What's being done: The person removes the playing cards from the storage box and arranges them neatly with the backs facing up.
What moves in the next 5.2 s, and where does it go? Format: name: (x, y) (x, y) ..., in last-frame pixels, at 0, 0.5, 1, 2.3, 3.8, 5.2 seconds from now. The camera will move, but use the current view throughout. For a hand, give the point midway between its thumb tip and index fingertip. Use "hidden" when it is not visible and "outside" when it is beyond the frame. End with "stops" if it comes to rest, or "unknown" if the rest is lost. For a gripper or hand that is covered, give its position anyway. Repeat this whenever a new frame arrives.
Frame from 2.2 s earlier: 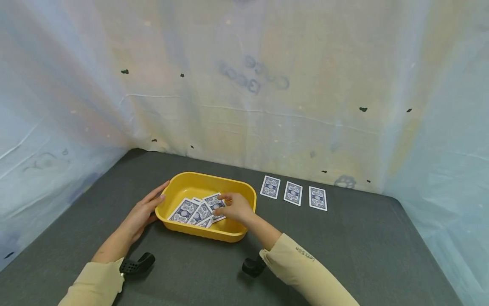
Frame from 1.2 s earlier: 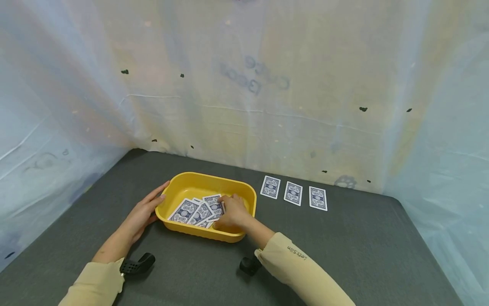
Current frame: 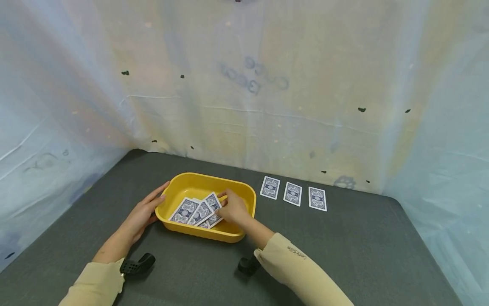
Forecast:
blue-backed playing card: (214, 204) (222, 201) (231, 194) (272, 191) (303, 194) (323, 199)
right hand: (214, 206) (225, 192) (235, 190) (276, 190) (309, 192) (330, 198)

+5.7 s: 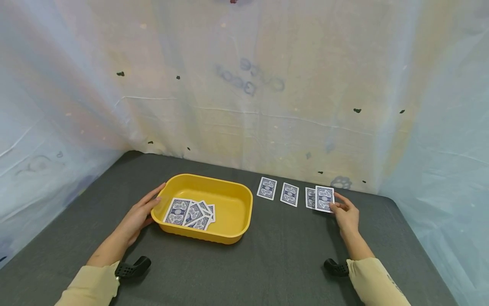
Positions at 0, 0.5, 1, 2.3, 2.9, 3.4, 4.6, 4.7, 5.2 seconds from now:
blue-backed playing card: (325, 199) (329, 200) (334, 202) (336, 204) stops
right hand: (332, 200) (336, 202) (340, 204) (336, 206) (323, 200) (312, 198) (287, 204) (285, 204) (276, 208)

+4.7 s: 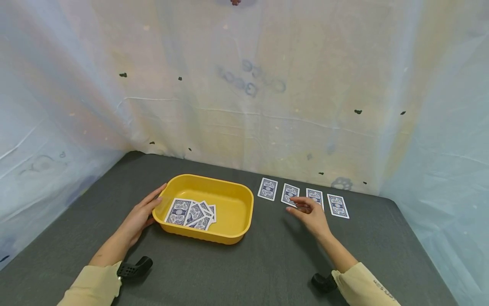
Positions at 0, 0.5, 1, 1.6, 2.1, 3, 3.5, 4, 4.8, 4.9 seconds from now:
right hand: (286, 205) (277, 208) (268, 212) (256, 210) (243, 208) (217, 207) (206, 213) (200, 215) (203, 220) (204, 219)

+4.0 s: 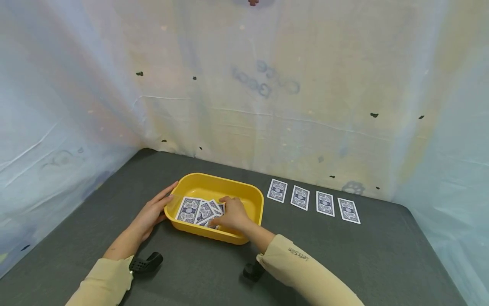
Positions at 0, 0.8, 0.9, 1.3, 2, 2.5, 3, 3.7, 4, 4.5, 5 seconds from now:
blue-backed playing card: (205, 213) (207, 211) (208, 211) (211, 207) (220, 203) (228, 201) (236, 198) (256, 199) (267, 197) (279, 201) (277, 210)
right hand: (210, 214) (213, 219) (214, 218) (217, 210) (228, 201) (234, 196) (239, 196) (260, 196) (271, 195) (283, 198) (280, 206)

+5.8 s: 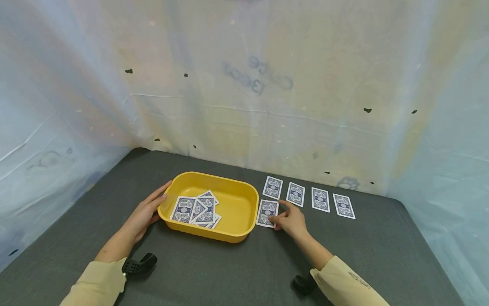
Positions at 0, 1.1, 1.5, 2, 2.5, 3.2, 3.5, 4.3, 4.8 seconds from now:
right hand: (270, 210) (263, 196) (251, 189) (235, 187) (222, 190) (206, 202) (204, 207) (204, 211) (212, 205)

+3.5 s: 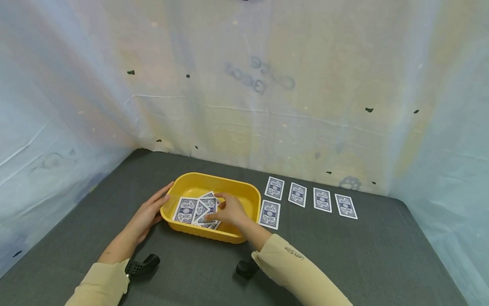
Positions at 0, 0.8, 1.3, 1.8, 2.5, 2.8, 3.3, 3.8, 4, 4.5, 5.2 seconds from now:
blue-backed playing card: (208, 211) (209, 211) (215, 207) (222, 202) (226, 195) (233, 195) (246, 198) (262, 202) (271, 203) (287, 208) (293, 216)
right hand: (206, 208) (206, 212) (215, 205) (222, 199) (229, 193) (235, 194) (249, 197) (266, 201) (274, 202) (290, 205) (296, 212)

